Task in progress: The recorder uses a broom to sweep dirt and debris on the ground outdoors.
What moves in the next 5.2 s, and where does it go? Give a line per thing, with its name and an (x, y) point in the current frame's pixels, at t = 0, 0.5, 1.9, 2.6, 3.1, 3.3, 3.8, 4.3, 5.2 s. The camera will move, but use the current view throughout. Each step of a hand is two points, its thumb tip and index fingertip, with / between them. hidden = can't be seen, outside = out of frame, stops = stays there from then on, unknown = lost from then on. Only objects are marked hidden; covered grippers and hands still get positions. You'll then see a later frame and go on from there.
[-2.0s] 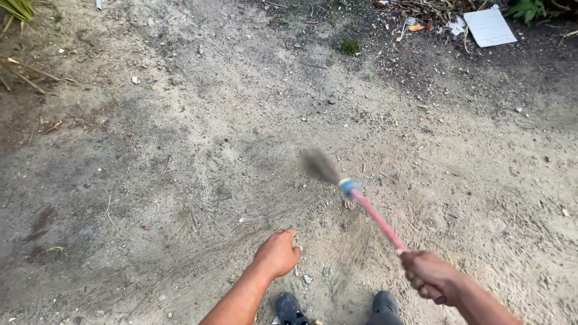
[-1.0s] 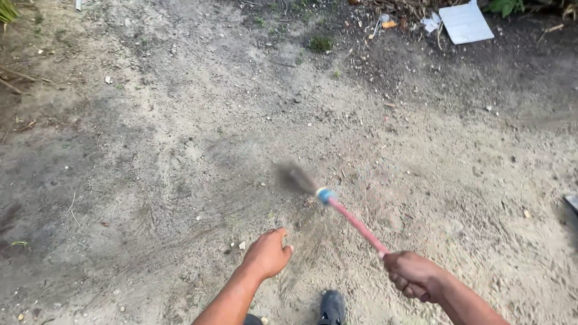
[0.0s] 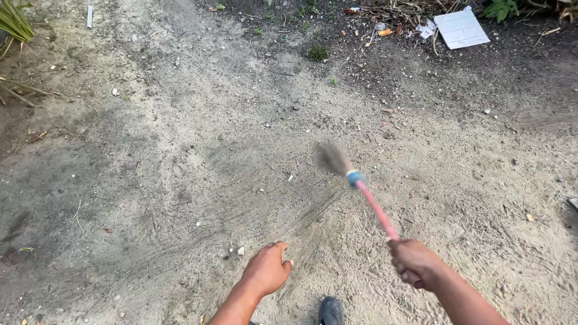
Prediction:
stick broom with pink handle: (360, 185) (372, 205) (370, 119) (360, 117) (348, 78) (309, 90) (386, 87) (284, 85) (315, 51)
left hand: (288, 262)/(281, 243) (287, 255)/(279, 238) (259, 169)/(257, 160) (285, 139)/(280, 132) (308, 116)/(303, 111) (306, 109)/(301, 104) (301, 107)/(296, 102) (284, 97)/(282, 92) (271, 79)/(270, 75)
right hand: (390, 242)/(391, 257) (409, 235)/(405, 243) (372, 163)/(370, 173) (370, 140)/(368, 147) (359, 114)/(360, 119) (334, 118)/(334, 121) (369, 120)/(365, 128) (304, 112)/(306, 118) (324, 79)/(320, 83)

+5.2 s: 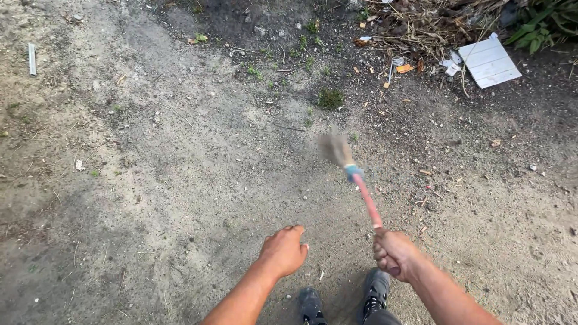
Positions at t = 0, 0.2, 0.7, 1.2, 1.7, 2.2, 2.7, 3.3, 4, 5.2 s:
stick broom with pink handle: (358, 180) (315, 184) (436, 168) (371, 164) (470, 185) (439, 172) (503, 209) (451, 206) (522, 241) (552, 247)
left hand: (305, 247)/(300, 230) (305, 235)/(300, 219) (334, 220)/(327, 205) (359, 203)/(352, 189) (370, 202)/(365, 188) (397, 202)/(391, 188) (402, 212)/(396, 198) (411, 249)/(401, 230) outside/(383, 301) outside/(500, 309)
right hand: (379, 229)/(376, 240) (354, 222)/(352, 231) (440, 204)/(437, 212) (408, 213)/(410, 221) (485, 225)/(480, 234) (476, 224)/(475, 235) (531, 251)/(531, 262) (497, 260)/(500, 274) (535, 292)/(536, 305) outside

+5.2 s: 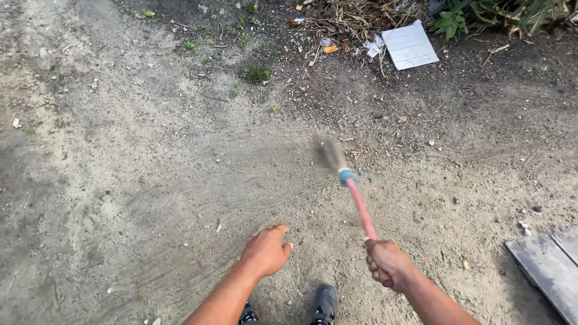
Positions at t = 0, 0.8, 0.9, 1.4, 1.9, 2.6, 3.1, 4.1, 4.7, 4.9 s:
stick broom with pink handle: (350, 183) (398, 203) (399, 195) (315, 283) (441, 230) (398, 208) (452, 141) (448, 130) (405, 134) (469, 125)
left hand: (289, 245)/(284, 228) (286, 266)/(278, 247) (286, 274)/(278, 254) (299, 308)/(294, 283) (298, 315)/(293, 291) (340, 246)/(332, 229) (379, 198)/(369, 186) (379, 146)/(375, 136) (423, 129)/(415, 121) (427, 127)/(420, 117)
right hand: (369, 240)/(368, 252) (399, 246)/(397, 257) (396, 245)/(395, 257) (372, 323)/outside (450, 297)/(448, 312) (447, 238)/(455, 248) (469, 191)/(473, 205) (450, 175)/(452, 186) (421, 164)/(428, 171) (477, 162)/(479, 167)

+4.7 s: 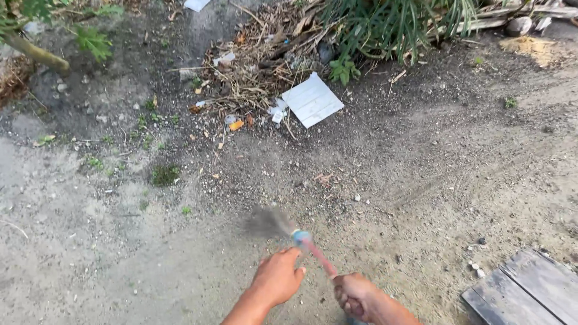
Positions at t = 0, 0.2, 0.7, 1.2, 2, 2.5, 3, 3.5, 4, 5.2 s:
stick broom with pink handle: (308, 244) (374, 213) (354, 176) (368, 199) (330, 208) (397, 177) (387, 210) (367, 192) (436, 218) (492, 204)
left hand: (302, 270)/(297, 253) (308, 262)/(302, 244) (326, 230)/(319, 216) (333, 219)/(325, 209) (337, 229)/(327, 218) (321, 228)/(312, 215) (331, 229)/(323, 216) (344, 230)/(336, 216) (347, 231)/(341, 216) (368, 246)/(361, 230)
right hand: (334, 278)/(341, 289) (394, 256)/(395, 266) (374, 228)/(377, 238) (378, 231)/(384, 237) (360, 235)/(364, 243) (407, 229)/(409, 237) (414, 245)/(419, 254) (403, 246)/(407, 255) (457, 259)/(461, 271) (493, 266)/(493, 280)

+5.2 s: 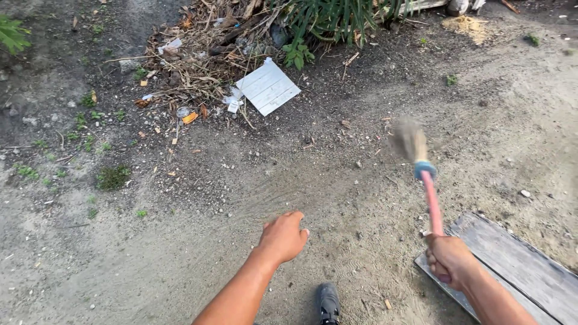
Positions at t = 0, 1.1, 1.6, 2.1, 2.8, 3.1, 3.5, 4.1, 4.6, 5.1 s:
stick broom with pink handle: (426, 177) (350, 197) (381, 233) (381, 174) (239, 204) (307, 174) (218, 179) (322, 148) (286, 153) (393, 111)
left hand: (305, 232)/(300, 215) (313, 236)/(306, 219) (304, 236)/(297, 219) (293, 235)/(287, 219) (186, 236)/(186, 235) (193, 223)/(193, 221) (206, 207)/(205, 210) (247, 184)/(244, 186) (272, 166)/(267, 170) (298, 162)/(292, 167)
right hand: (427, 237)/(427, 251) (383, 253)/(385, 263) (428, 264)/(428, 272) (406, 223)/(410, 233) (260, 236)/(262, 238) (303, 214)/(302, 216) (256, 215)/(260, 220) (335, 179)/(336, 183) (320, 186)/(324, 190) (392, 154)/(394, 156)

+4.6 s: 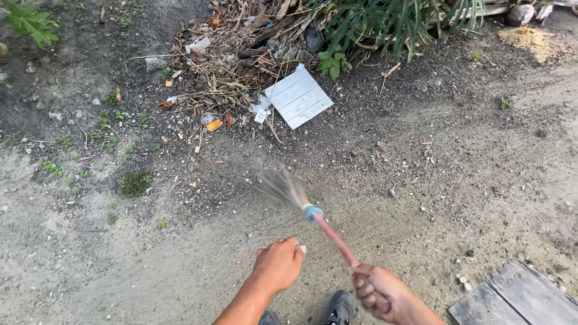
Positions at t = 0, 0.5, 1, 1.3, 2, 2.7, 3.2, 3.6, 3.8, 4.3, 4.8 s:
stick broom with pink handle: (318, 218) (457, 183) (363, 227) (449, 200) (380, 247) (424, 215) (424, 231) (424, 208) (438, 206) (515, 162) (402, 197)
left hand: (303, 249)/(296, 247) (335, 245)/(326, 245) (355, 243)/(345, 240) (341, 247)/(331, 241) (350, 245)/(341, 240) (365, 230)/(357, 227) (411, 218)/(398, 217) (439, 211)/(425, 213) (444, 207)/(430, 209) (447, 205)/(430, 204) (447, 201)/(430, 203)
right hand: (358, 266)/(363, 275) (452, 237)/(455, 242) (414, 274)/(419, 284) (482, 248)/(483, 258) (445, 297)/(446, 309) (452, 309)/(453, 319) (483, 290)/(492, 304) (498, 249)/(480, 227) (521, 237)/(508, 221) outside (488, 241)/(496, 237)

